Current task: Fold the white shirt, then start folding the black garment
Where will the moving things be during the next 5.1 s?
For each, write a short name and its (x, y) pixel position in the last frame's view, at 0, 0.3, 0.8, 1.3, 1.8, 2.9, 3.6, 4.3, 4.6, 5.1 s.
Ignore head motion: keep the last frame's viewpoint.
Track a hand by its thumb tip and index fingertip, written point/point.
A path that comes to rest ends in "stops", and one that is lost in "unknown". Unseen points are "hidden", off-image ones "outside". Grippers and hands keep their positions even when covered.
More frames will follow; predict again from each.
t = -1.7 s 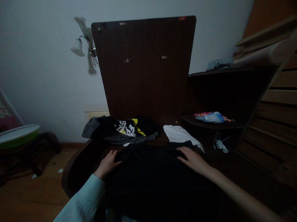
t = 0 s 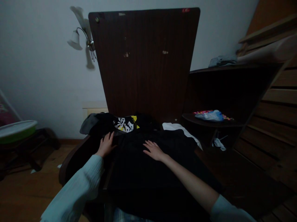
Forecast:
left hand: (115, 144)/(114, 132) (109, 139)/(105, 139) (113, 143)/(112, 142) (129, 138)/(130, 137) (129, 143)/(125, 143) (129, 145)/(130, 141) (129, 144)/(129, 141) (137, 150)/(137, 143) (134, 151)/(132, 142) (134, 152)/(133, 143)

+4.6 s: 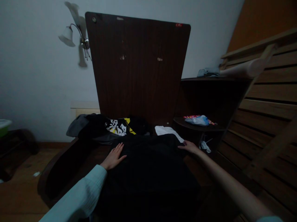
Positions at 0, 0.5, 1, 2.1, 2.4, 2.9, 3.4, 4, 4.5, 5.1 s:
plain black T-shirt: (149, 174) (149, 177) (149, 178) (148, 175) (147, 175) (147, 177) (145, 177) (148, 177) (148, 180) (148, 177)
left hand: (126, 155)/(124, 145) (126, 156)/(125, 146) (126, 156)/(124, 146) (126, 156)/(124, 146) (126, 156)/(125, 146) (125, 156)/(125, 146) (112, 152)/(111, 148) (128, 153)/(130, 141) (119, 182)/(120, 173) (135, 156)/(137, 156)
right hand: (179, 147)/(182, 147) (178, 142)/(175, 137) (167, 165)/(163, 155) (159, 148)/(156, 140) (155, 148)/(155, 143) (131, 158)/(127, 157) (126, 158)/(127, 159) (129, 150)/(130, 159) (132, 148)/(134, 155) (133, 151)/(131, 149)

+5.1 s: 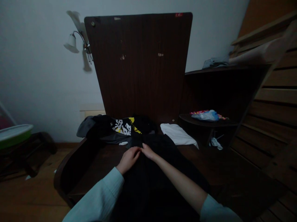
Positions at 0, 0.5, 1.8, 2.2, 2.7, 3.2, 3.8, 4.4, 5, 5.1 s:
plain black T-shirt: (154, 175) (155, 176) (155, 178) (156, 178) (157, 178) (160, 177) (156, 178) (157, 179) (153, 182) (154, 182)
left hand: (140, 154)/(142, 155) (141, 156)/(143, 157) (149, 169)/(150, 154) (150, 173)/(148, 154) (149, 156)/(147, 156) (158, 162)/(161, 156) (152, 143)/(149, 137) (149, 142)/(144, 132) (146, 142)/(146, 134) (147, 143)/(148, 136)

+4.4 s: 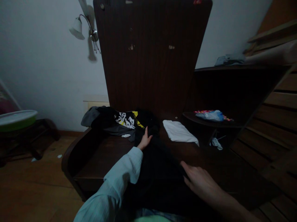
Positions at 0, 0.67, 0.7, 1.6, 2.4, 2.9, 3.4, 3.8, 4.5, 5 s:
plain black T-shirt: (157, 171) (154, 173) (154, 173) (153, 169) (153, 171) (153, 171) (152, 171) (152, 172) (153, 169) (152, 157)
left hand: (152, 136)/(147, 126) (149, 136)/(149, 128) (149, 137)/(150, 130) (142, 136)/(146, 133) (136, 136)/(137, 134) (141, 138)/(140, 136) (140, 138)/(141, 132) (141, 138)/(141, 130) (141, 146)/(142, 141) (146, 123)/(149, 114)
right hand: (185, 180)/(176, 170) (152, 165)/(149, 155) (152, 165)/(149, 155) (152, 133)/(150, 130) (148, 133)/(147, 133) (149, 131)/(148, 132) (153, 129)/(151, 132) (150, 132)/(149, 133) (156, 142)/(158, 142) (154, 118)/(155, 114)

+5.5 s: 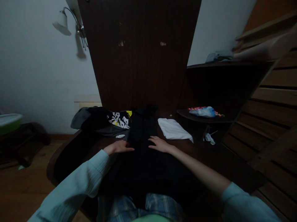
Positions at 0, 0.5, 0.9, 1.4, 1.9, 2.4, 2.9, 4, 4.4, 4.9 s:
plain black T-shirt: (145, 153) (146, 155) (146, 157) (146, 158) (146, 160) (146, 159) (146, 158) (147, 156) stops
left hand: (134, 150)/(126, 152) (140, 168)/(140, 158) (128, 189)/(132, 175) outside/(130, 195) (125, 213)/(124, 213) (139, 192)/(140, 181) (149, 176)/(145, 174) (148, 172)/(149, 162) (150, 182)/(149, 162) (150, 183)/(149, 162)
right hand: (149, 145)/(147, 139) (148, 146)/(146, 140) (143, 153)/(137, 150) (144, 149)/(140, 148) (144, 147)/(142, 147) (141, 142)/(140, 139) (143, 145)/(140, 143) (143, 143)/(141, 140) (141, 136)/(141, 137) (142, 135)/(141, 133)

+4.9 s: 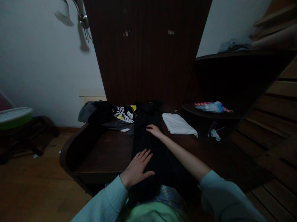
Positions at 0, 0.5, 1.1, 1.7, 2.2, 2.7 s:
left hand: (155, 174)/(153, 155) (150, 153)/(150, 142) (138, 157)/(141, 152) (136, 184)/(142, 164) (135, 173)/(141, 169) (149, 159)/(152, 154)
right hand: (146, 129)/(145, 127) (149, 148)/(147, 142) (152, 160)/(148, 158) (149, 171)/(146, 173) (148, 164)/(144, 162) (156, 148)/(153, 148)

